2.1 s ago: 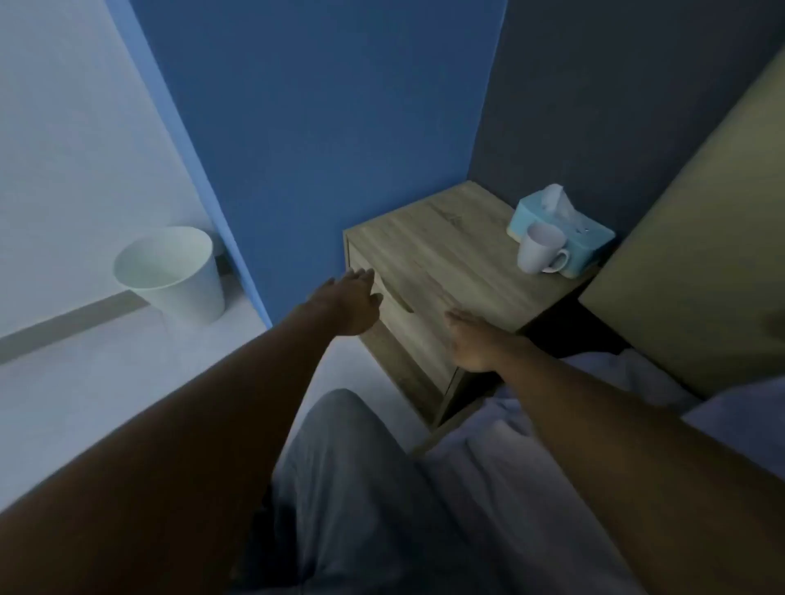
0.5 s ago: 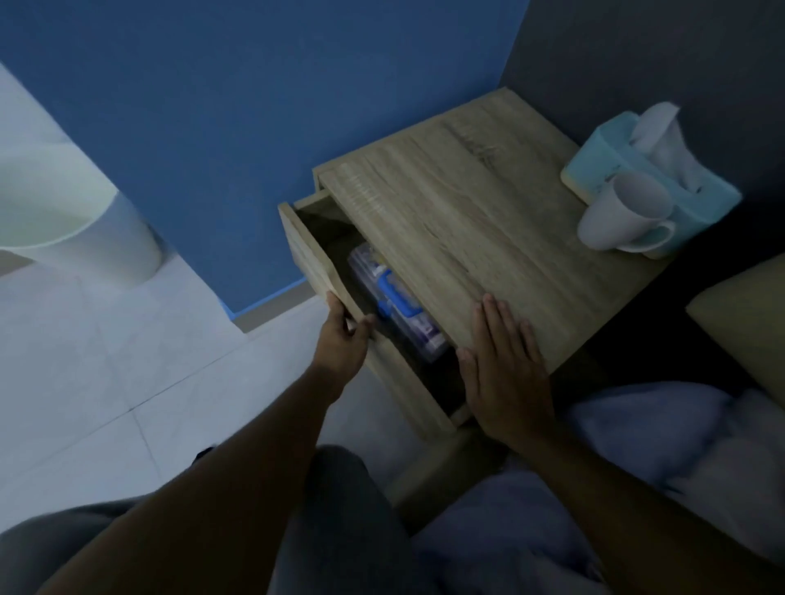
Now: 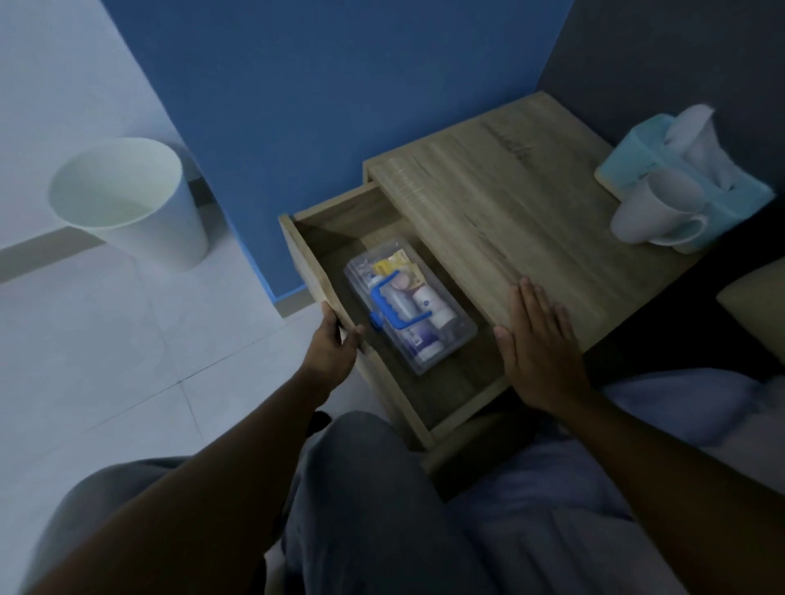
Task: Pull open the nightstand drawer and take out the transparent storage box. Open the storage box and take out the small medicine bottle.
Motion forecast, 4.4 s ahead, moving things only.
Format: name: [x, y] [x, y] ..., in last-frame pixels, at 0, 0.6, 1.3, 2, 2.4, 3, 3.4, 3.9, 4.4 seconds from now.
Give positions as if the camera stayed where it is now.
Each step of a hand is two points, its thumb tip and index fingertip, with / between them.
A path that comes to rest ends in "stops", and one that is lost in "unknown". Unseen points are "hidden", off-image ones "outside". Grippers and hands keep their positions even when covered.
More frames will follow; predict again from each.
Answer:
transparent storage box with blue handle: [408, 305] [408, 305] [408, 305] [380, 280] [423, 168] [452, 160] [446, 149] stops
left hand: [360, 327]/[345, 304] [368, 325]/[306, 259] [370, 278]/[351, 243] [343, 227]/[330, 210] [382, 113]/[347, 100] [413, 105]/[397, 98] [414, 143]/[409, 160] [413, 151]/[412, 167] [406, 193]/[389, 159]
right hand: [504, 327]/[520, 291] [453, 357]/[473, 310] [418, 348]/[455, 323] [409, 306]/[443, 287] [472, 178]/[504, 166] [500, 148]/[521, 149] [476, 149]/[520, 128] [454, 179]/[507, 138] [443, 205]/[504, 138]

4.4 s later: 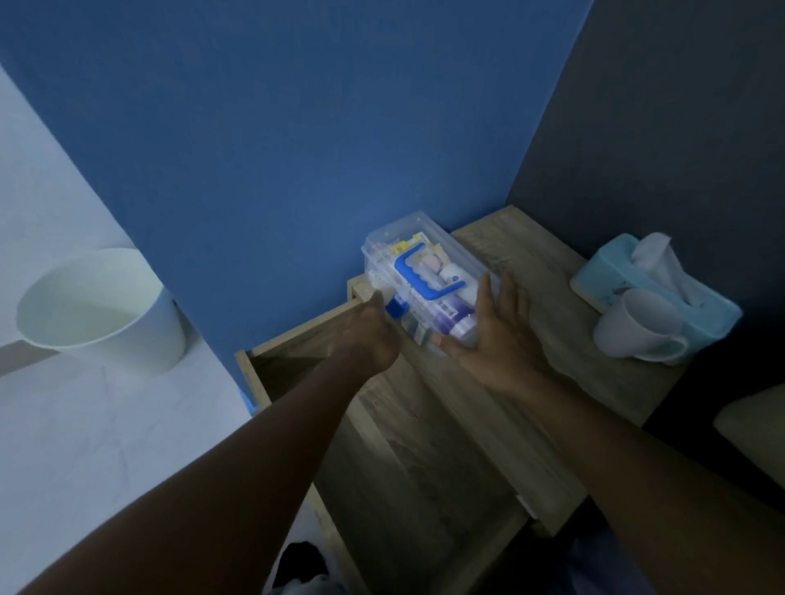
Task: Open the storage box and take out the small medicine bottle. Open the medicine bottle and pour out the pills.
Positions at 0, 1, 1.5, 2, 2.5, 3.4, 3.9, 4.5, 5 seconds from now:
small clear medicine bottle: hidden [429, 267] [429, 267] [429, 260] [513, 252] [663, 415] [627, 398] [556, 386] [532, 394]
pink bottle cap: [430, 263] [430, 263] [430, 263] [413, 251] [612, 230] hidden hidden hidden [637, 411]
left hand: [392, 323]/[374, 287] [393, 344]/[407, 274] [395, 339]/[405, 273] [399, 339]/[404, 274] [484, 271]/[505, 255] [641, 368]/[681, 348] [604, 359]/[665, 365] [521, 387]/[543, 362] [550, 409]/[521, 369]
right hand: [430, 335]/[484, 270] [526, 297]/[542, 274] [438, 257]/[428, 242] [431, 268]/[429, 251] [507, 275]/[498, 226] [679, 399]/[653, 314] [654, 392]/[619, 327] [655, 310]/[624, 224] [584, 397]/[605, 388]

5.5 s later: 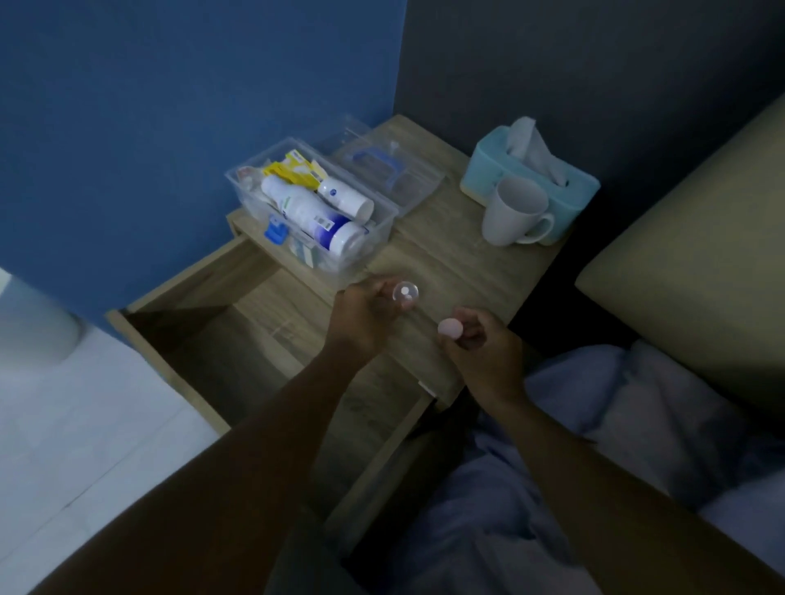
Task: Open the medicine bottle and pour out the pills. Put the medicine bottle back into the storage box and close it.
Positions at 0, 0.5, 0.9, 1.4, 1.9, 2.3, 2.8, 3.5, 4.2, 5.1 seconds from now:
white mug: [515, 211] [515, 211] [515, 211] [505, 210] [492, 219] [466, 256] [466, 257] [475, 257] stops
left hand: [411, 296]/[407, 283] [421, 315]/[402, 273] [398, 341]/[372, 297] [399, 340]/[374, 294] [397, 342]/[374, 295] [397, 337]/[374, 293] [393, 335]/[372, 295] [291, 259]/[276, 200] [263, 271]/[264, 222] [277, 232]/[264, 222]
right hand: [441, 333]/[452, 317] [436, 336]/[493, 273] [476, 313]/[504, 262] [491, 228]/[541, 175] [477, 247]/[508, 180] [457, 286]/[478, 214] [449, 292]/[473, 230] [413, 160]/[394, 180] [330, 187]/[363, 167] [319, 237]/[307, 193]

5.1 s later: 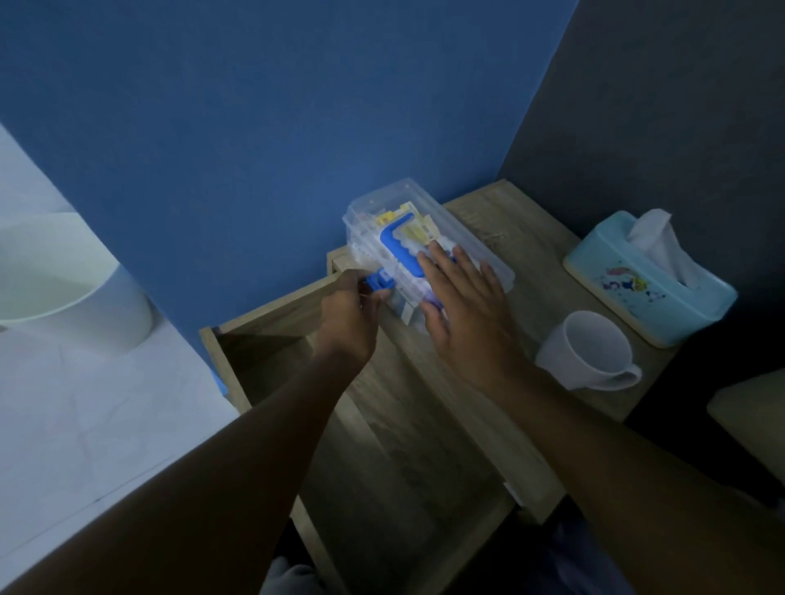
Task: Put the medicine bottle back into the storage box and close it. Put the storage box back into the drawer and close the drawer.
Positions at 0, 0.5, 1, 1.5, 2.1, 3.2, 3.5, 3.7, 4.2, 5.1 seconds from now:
wooden nightstand drawer: [368, 436] [368, 436] [368, 436] [368, 436] [368, 436] [368, 436] [368, 436] [368, 436] [333, 470] [385, 406]
transparent storage box with blue handle: [423, 255] [423, 255] [423, 255] [427, 259] [418, 274] [362, 416] [362, 413] [361, 417] [351, 427] [351, 427]
left hand: [385, 285]/[372, 271] [389, 270]/[385, 265] [400, 308]/[379, 262] [381, 209]/[355, 192] [372, 239]/[347, 231] [316, 388]/[302, 360] [317, 381]/[304, 354] [312, 378]/[298, 344] [302, 453]/[221, 381] [386, 394]/[340, 346]
right hand: [429, 300]/[426, 253] [428, 298]/[426, 253] [429, 299]/[424, 255] [489, 271]/[526, 256] [478, 288]/[488, 290] [405, 450]/[448, 432] [406, 445]/[445, 430] [411, 448]/[453, 424] [483, 459]/[468, 415] [482, 449]/[467, 402]

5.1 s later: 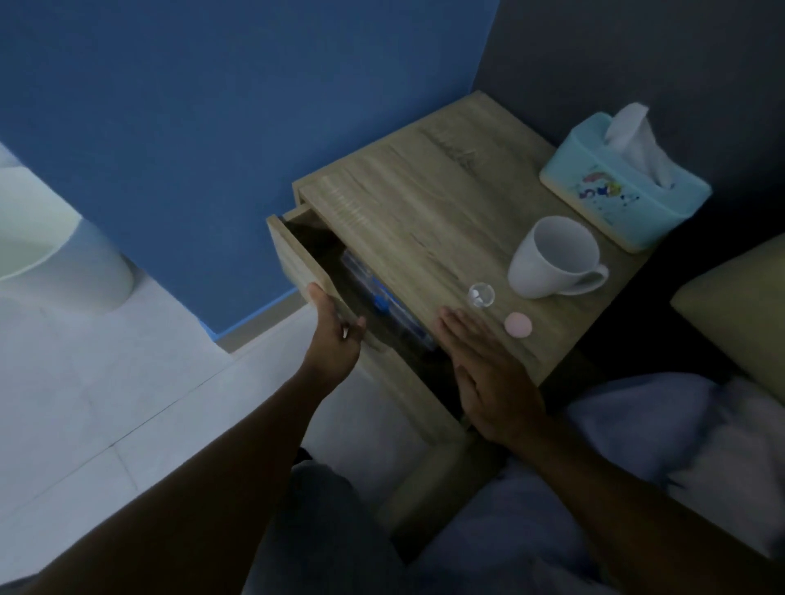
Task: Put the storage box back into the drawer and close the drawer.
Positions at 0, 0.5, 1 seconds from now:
wooden nightstand drawer: [362, 329] [375, 303] [386, 315]
left hand: [363, 319]/[313, 277] [394, 301]/[347, 257] [371, 312]/[353, 260]
right hand: [455, 358]/[441, 318] [456, 357]/[439, 319] [463, 373]/[438, 317]

